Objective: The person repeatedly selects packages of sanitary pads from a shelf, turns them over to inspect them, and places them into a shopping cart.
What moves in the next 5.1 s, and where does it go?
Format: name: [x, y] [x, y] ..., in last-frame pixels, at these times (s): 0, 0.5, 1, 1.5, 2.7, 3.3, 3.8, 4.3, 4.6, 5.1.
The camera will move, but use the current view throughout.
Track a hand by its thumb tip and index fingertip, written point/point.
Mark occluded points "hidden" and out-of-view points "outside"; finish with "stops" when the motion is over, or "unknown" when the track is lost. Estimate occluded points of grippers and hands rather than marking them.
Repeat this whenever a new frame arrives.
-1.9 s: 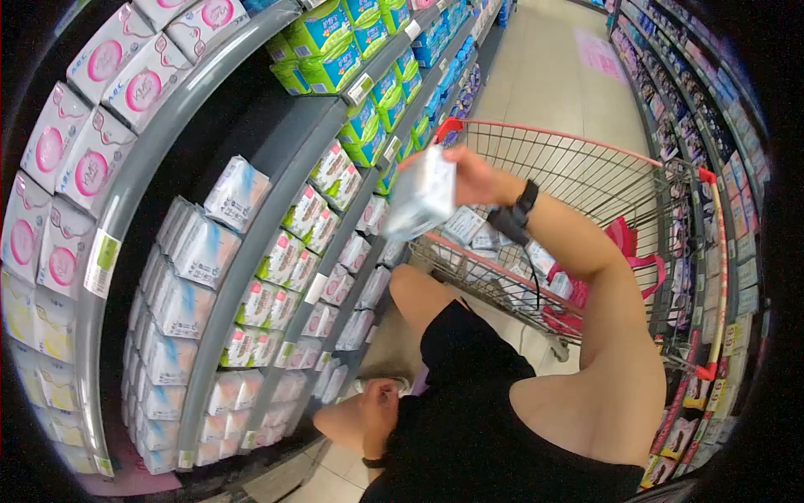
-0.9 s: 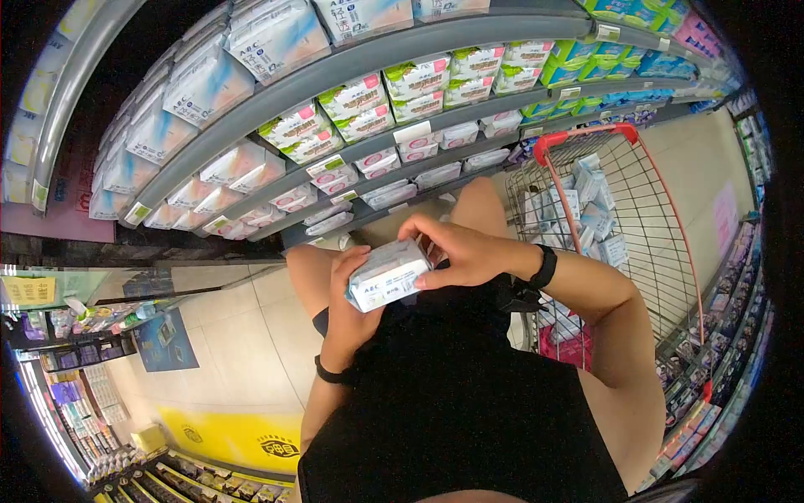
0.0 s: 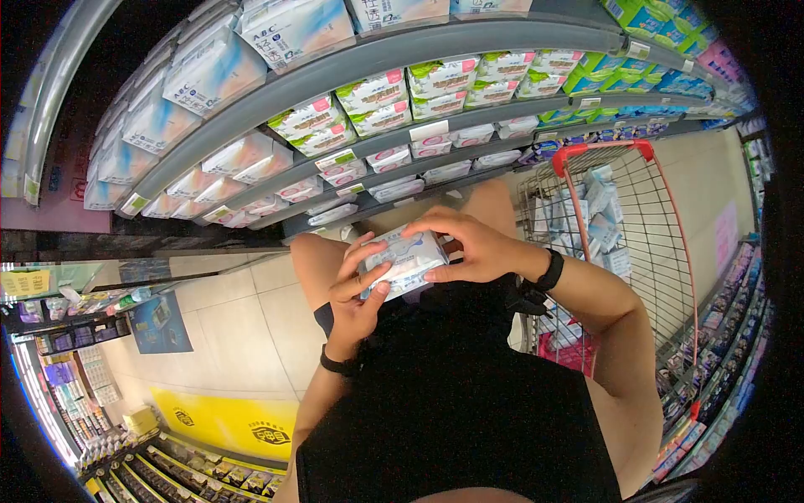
white and blue sanitary pad pack: [403, 262] [405, 254] [406, 250] [408, 247] [402, 265] [396, 251] [399, 281] [398, 259] [408, 257] [389, 258]
left hand: [390, 283]/[393, 264] [386, 272]/[388, 260] [393, 271]/[381, 259] [385, 273]/[378, 268] [408, 294]/[406, 289] [398, 288]/[385, 271] [402, 324]/[384, 263] [394, 287]/[359, 257] [387, 285]/[371, 262] [389, 286]/[355, 250]
right hand: [430, 280]/[406, 234] [426, 267]/[408, 227] [427, 258]/[410, 219] [425, 264]/[408, 222] [423, 296]/[411, 242] [420, 256]/[410, 231] [419, 285]/[413, 241] [421, 266]/[417, 234] [423, 253]/[418, 225] [421, 284]/[409, 248]

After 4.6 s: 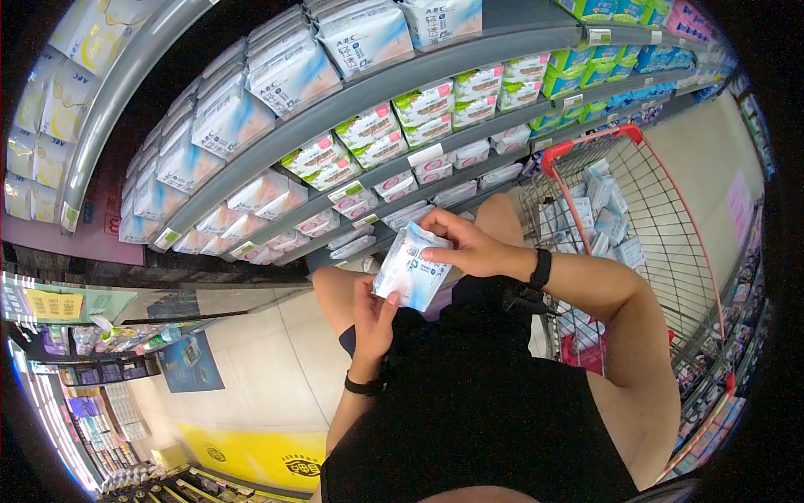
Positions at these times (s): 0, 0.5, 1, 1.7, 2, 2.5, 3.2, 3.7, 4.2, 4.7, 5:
white and blue sanitary pad pack: [412, 267] [394, 267] [433, 278] outside outside outside outside stops
left hand: [396, 294]/[381, 275] [396, 291]/[363, 262] [436, 318]/[406, 290] [394, 308]/[391, 305] [383, 321]/[378, 321] [383, 320]/[378, 321] [394, 319]/[388, 316] [398, 310]/[392, 308] [434, 308]/[429, 302] [413, 323]/[410, 318] [423, 321]/[418, 316]
right hand: [423, 260]/[417, 236] [424, 287]/[412, 258] [440, 277]/[411, 257] outside outside outside outside [634, 144]/[622, 140] [587, 242]/[585, 241] [547, 219]/[551, 211] [545, 212]/[550, 199]

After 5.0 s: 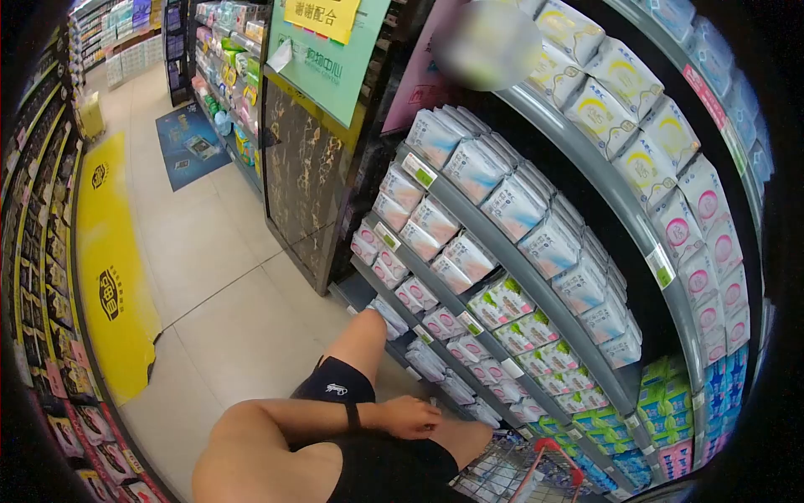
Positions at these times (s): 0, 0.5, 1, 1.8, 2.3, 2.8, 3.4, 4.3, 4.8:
white and blue sanitary pad pack: hidden hidden [532, 460] [445, 419] [459, 409] [459, 410] [455, 411] [465, 404] [467, 402]
left hand: [431, 433]/[430, 427] [426, 430]/[426, 423] [427, 448]/[424, 443] [447, 407]/[447, 405] [452, 414]/[456, 383] [454, 416]/[454, 384] [449, 406]/[444, 387] [459, 392]/[462, 400] [463, 410]/[465, 391]
right hand: [506, 460]/[510, 458] [517, 462]/[527, 459] [543, 461]/[557, 443] [451, 438]/[449, 420] [458, 434]/[480, 396] [465, 417]/[477, 392] [460, 425]/[465, 403] [477, 409]/[484, 391] [473, 415]/[486, 387]

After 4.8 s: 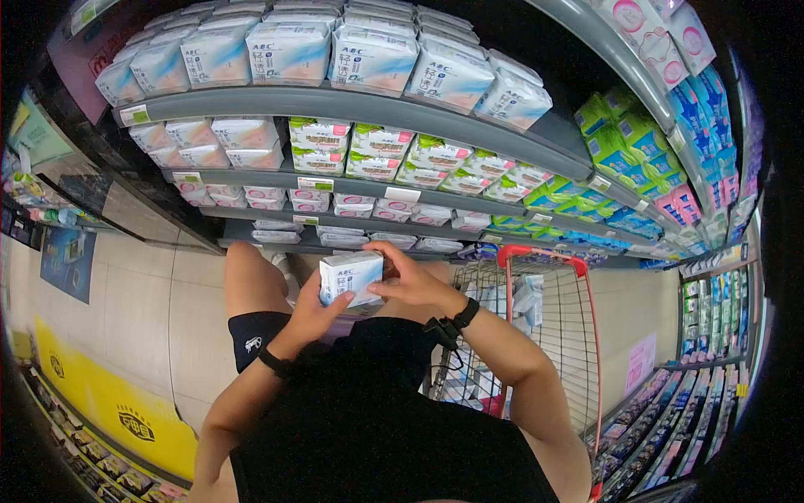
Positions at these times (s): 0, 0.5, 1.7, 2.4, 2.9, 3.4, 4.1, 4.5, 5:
white and blue sanitary pad pack: [352, 279] [365, 303] [509, 47] [504, 59] [498, 58] [503, 54] [515, 65] stops
left hand: [351, 294]/[343, 267] [369, 325]/[358, 288] [321, 328]/[320, 313] [322, 331]/[321, 312] [328, 335]/[329, 320] [336, 337]/[337, 325] [337, 339]/[338, 327] [323, 335]/[322, 324] [352, 353]/[362, 334]
right hand: [372, 289]/[364, 246] [365, 308]/[357, 282] [510, 37]/[527, 29] [488, 46]/[487, 46] [484, 37]/[492, 35] [486, 37]/[491, 35] [533, 25]/[518, 28] [625, 174]/[591, 168] [525, 372]/[526, 381]

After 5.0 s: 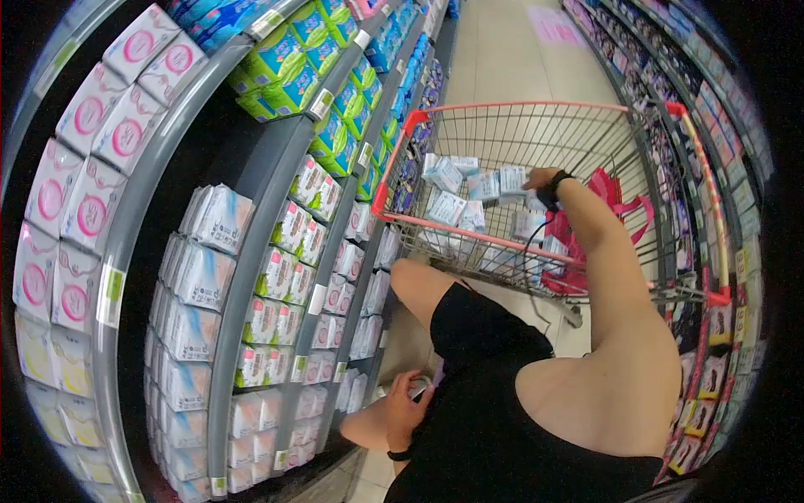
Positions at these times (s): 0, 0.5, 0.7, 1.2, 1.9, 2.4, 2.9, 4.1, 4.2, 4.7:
white and blue sanitary pad pack: hidden hidden hidden [494, 197] [418, 377] [387, 357] [386, 371] [377, 362] [386, 364] [390, 358]
left hand: [431, 384]/[418, 372] [440, 378]/[427, 367] [438, 384]/[423, 375] [438, 384]/[426, 375] [406, 394]/[378, 386] [418, 367]/[358, 359] [416, 367]/[360, 359] [408, 376]/[361, 377] [412, 374]/[356, 376] [409, 368]/[385, 353]
right hand: [521, 187]/[533, 184] [520, 234]/[520, 210] [521, 248]/[519, 211] [493, 193]/[485, 185] [390, 367]/[396, 367] [368, 340]/[369, 350] [376, 360]/[375, 358] [370, 343]/[364, 343] [377, 351]/[374, 351] [379, 349]/[391, 367]

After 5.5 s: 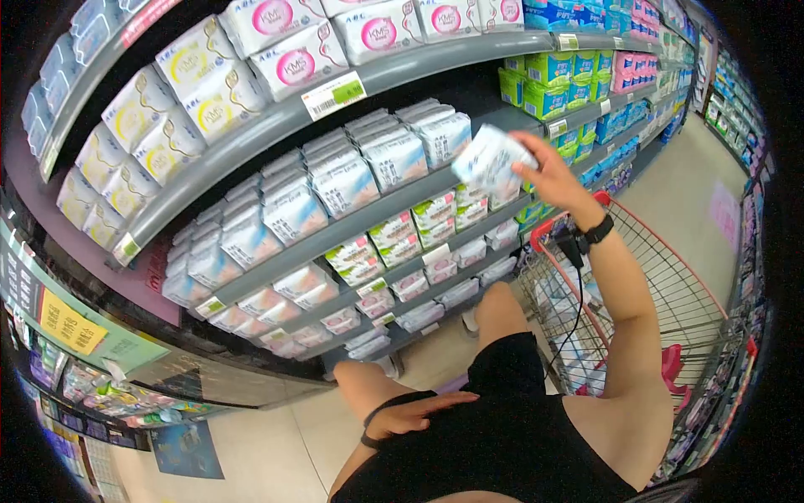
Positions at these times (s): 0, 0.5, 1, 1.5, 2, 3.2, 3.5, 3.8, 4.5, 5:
white and blue sanitary pad pack: [494, 162] [486, 85] [416, 93] [411, 101] [407, 106] [411, 103] hidden hidden hidden hidden
white and blue sanitary pad pack: hidden hidden hidden hidden hidden hidden hidden hidden [545, 281] [589, 188]
right hand: [511, 167]/[504, 139] [504, 96]/[502, 73] [427, 84]/[423, 73] [419, 101]/[410, 92] [409, 102]/[406, 96] [545, 108]/[526, 107] [599, 216]/[598, 220] [593, 261]/[598, 264] [547, 297]/[551, 271] [606, 188]/[586, 185]

